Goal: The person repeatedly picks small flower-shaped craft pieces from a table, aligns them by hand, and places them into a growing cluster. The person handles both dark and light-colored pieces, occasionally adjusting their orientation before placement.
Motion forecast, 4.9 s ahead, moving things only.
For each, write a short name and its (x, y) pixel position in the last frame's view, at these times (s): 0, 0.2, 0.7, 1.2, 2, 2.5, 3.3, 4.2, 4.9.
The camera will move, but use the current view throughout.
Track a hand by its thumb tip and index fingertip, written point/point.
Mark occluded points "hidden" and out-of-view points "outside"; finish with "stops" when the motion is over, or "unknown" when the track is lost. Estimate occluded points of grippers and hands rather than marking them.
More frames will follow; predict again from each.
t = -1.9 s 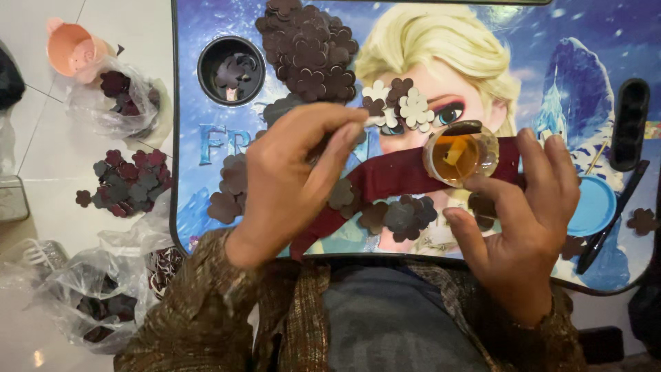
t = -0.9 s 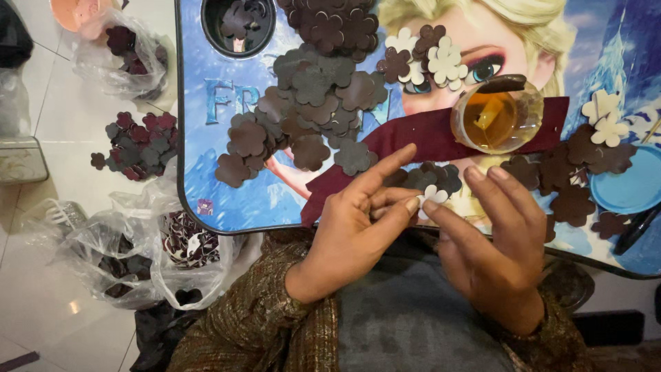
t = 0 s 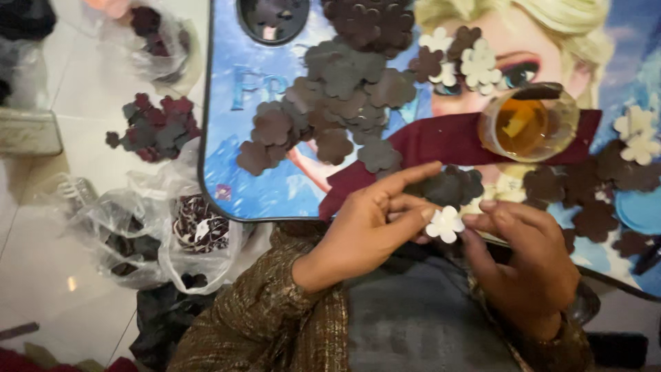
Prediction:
small white-and-brown flower piece: (445, 223) (439, 226) (450, 213) (457, 211) (426, 200) (428, 202) (457, 219) (461, 226) (457, 227)
brown flower cutout: (393, 88) (393, 88) (393, 88) (397, 91) (416, 162) (413, 165) hidden (419, 184) (447, 214)
left hand: (429, 215)/(439, 167) (422, 216)/(433, 173) (384, 122)/(385, 96) (386, 113)/(383, 99) (410, 192)/(415, 164) (392, 197)/(400, 176) (409, 191)/(426, 162) (396, 168)/(405, 166) (423, 207)/(433, 212)
right hand: (465, 225)/(498, 204) (465, 233)/(479, 218) (467, 221)/(496, 192) (474, 218)/(507, 187) (441, 204)/(452, 161) (439, 205)/(453, 162) (475, 225)/(521, 182) (479, 230)/(541, 181) (484, 231)/(524, 170)

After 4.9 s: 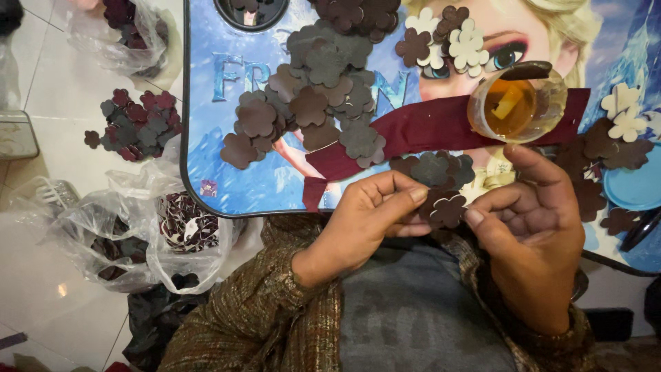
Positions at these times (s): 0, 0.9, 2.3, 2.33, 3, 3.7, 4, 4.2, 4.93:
small white-and-brown flower piece: (448, 212) (498, 204) (472, 201) (471, 201) (423, 212) (426, 219) (457, 205) (444, 207) (436, 202)
brown flower cutout: (438, 199) hidden (424, 180) (424, 180) (424, 180) (424, 180) hidden hidden hidden
brown flower cutout: (256, 116) (256, 116) (352, 141) (360, 142) (366, 143) (378, 157) (421, 191) (434, 202) (434, 201)
left hand: (414, 194)/(424, 198) (430, 193)/(435, 179) (363, 160)/(331, 86) (367, 159)/(337, 82) (353, 156)/(360, 127) (367, 162)/(367, 148) (396, 167)/(420, 145) (405, 169)/(433, 148) (401, 174)/(431, 151)
right hand: (475, 214)/(513, 152) (520, 200)/(566, 151) (494, 200)/(545, 143) (495, 201)/(546, 145) (446, 207)/(498, 134) (448, 217)/(500, 136) (482, 207)/(539, 133) (473, 208)/(521, 133) (461, 205)/(508, 136)

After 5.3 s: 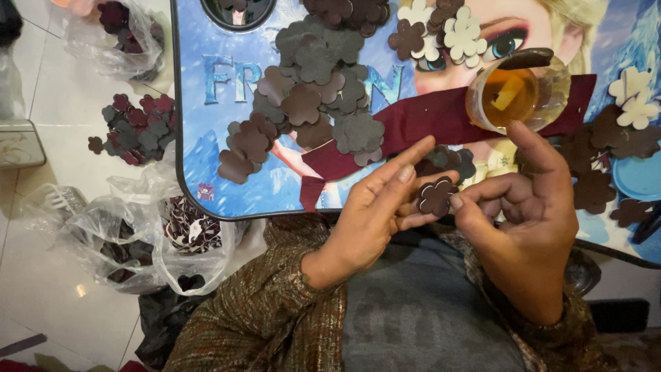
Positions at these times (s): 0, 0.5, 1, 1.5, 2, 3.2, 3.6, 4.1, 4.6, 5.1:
small white-and-brown flower piece: (437, 197) (435, 197) (436, 198) (440, 207) (441, 208) (446, 208) (447, 204) hidden hidden hidden
brown flower cutout: (436, 195) (434, 196) (434, 198) (440, 207) (441, 208) (446, 208) (447, 204) hidden hidden hidden
small white-and-brown flower piece: (407, 39) (407, 39) (407, 39) (407, 39) (407, 39) (407, 39) (407, 39) (407, 39) (410, 71) (413, 104)
left hand: (403, 169)/(430, 141) (432, 198)/(427, 139) (426, 197)/(420, 139) (431, 212)/(411, 139) (430, 214)/(410, 140) (427, 212)/(405, 137) (430, 209)/(409, 136) (362, 43)/outside (403, 57)/(406, 24) (398, 98)/(404, 74)
right hand: (458, 201)/(519, 127) (459, 201)/(520, 129) (457, 214)/(510, 142) (463, 209)/(501, 140) (459, 212)/(505, 139) (449, 220)/(502, 142) (451, 213)/(512, 138) (480, 192)/(554, 121) (490, 176)/(549, 117) (518, 178)/(516, 143)

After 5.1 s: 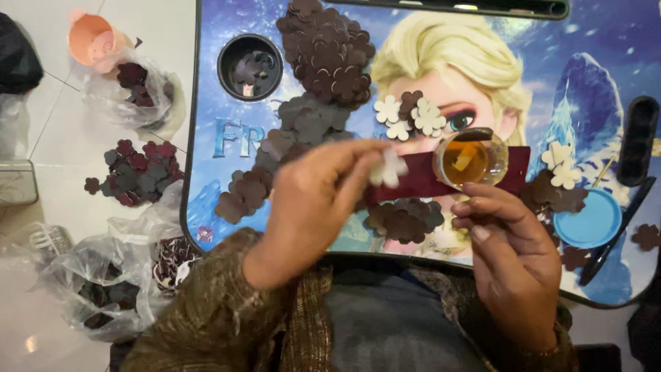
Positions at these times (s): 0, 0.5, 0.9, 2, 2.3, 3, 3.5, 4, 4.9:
small white-and-brown flower piece: (389, 168) (415, 234) (408, 237) (400, 221) (397, 212) (409, 221) (407, 229) (407, 229) (407, 238)
left hand: (377, 163)/(382, 145) (404, 228)/(410, 196) (398, 226)/(399, 189) (382, 217)/(366, 165) (380, 216)/(360, 159) (390, 221)/(370, 161) (393, 225)/(374, 164) (389, 225)/(372, 167) (306, 185)/(302, 168)
right hand: (479, 229)/(475, 201) (442, 242)/(429, 230) (428, 239)/(411, 234) (444, 192)/(471, 164) (453, 195)/(482, 174) (442, 247)/(425, 228) (436, 236)/(416, 220) (461, 232)/(451, 220) (427, 242)/(457, 197)

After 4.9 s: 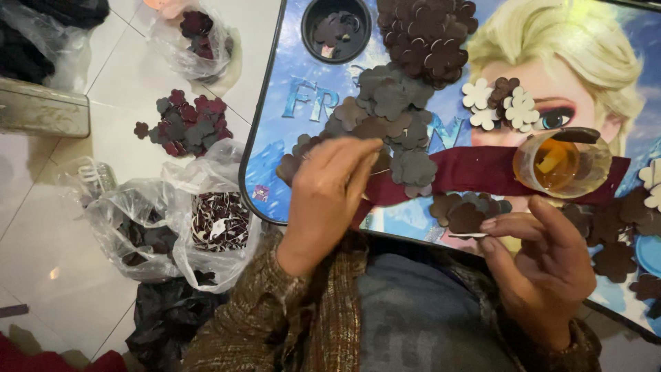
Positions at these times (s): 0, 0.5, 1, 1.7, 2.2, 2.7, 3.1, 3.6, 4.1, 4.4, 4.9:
small white-and-brown flower piece: (468, 235) (466, 239) (490, 261) (518, 269) (474, 267) (470, 263) (470, 261) (469, 262) (469, 265) stops
brown flower cutout: (372, 132) (375, 160) (460, 218) (471, 257) (468, 258) (467, 259) (469, 259) (470, 262) (470, 265) stops
left hand: (377, 162)/(378, 142) (369, 161)/(370, 147) (452, 230)/(457, 201) (450, 244)/(462, 198) (453, 247)/(467, 208) (450, 243)/(463, 203) (456, 249)/(460, 198) (458, 259)/(453, 194) (459, 262)/(454, 197) (462, 265)/(454, 194) (463, 267)/(455, 193)
right hand: (487, 243)/(538, 200) (483, 245)/(539, 192) (515, 265)/(577, 221) (539, 266)/(589, 223) (496, 268)/(542, 212) (492, 263)/(539, 207) (489, 261)/(540, 206) (517, 264)/(568, 216) (483, 274)/(530, 213) (484, 276)/(521, 214) (483, 278)/(522, 216)

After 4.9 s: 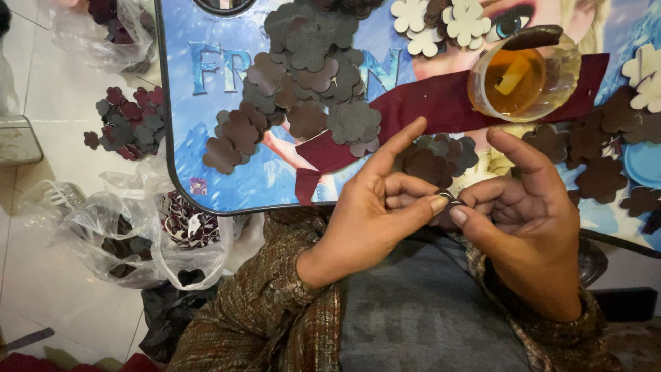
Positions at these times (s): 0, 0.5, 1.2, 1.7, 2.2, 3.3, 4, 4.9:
small white-and-brown flower piece: (446, 206) (464, 189) (466, 192) (466, 190) (459, 193) (461, 190) (461, 193) (454, 192)
brown flower cutout: (446, 206) (464, 189) (466, 192) (466, 190) (459, 193) (461, 190) (461, 193) (454, 192)
left hand: (435, 205)/(417, 124) (440, 204)/(412, 114) (440, 203)/(409, 115) (435, 194)/(404, 112) (435, 196)/(403, 115) (441, 203)/(405, 111) (415, 174)/(396, 110) (435, 196)/(411, 117)
right hand: (461, 212)/(495, 132) (480, 196)/(535, 127) (483, 196)/(537, 127) (478, 196)/(530, 125) (485, 195)/(530, 126) (471, 201)/(522, 129) (471, 200)/(522, 125) (464, 205)/(560, 167)

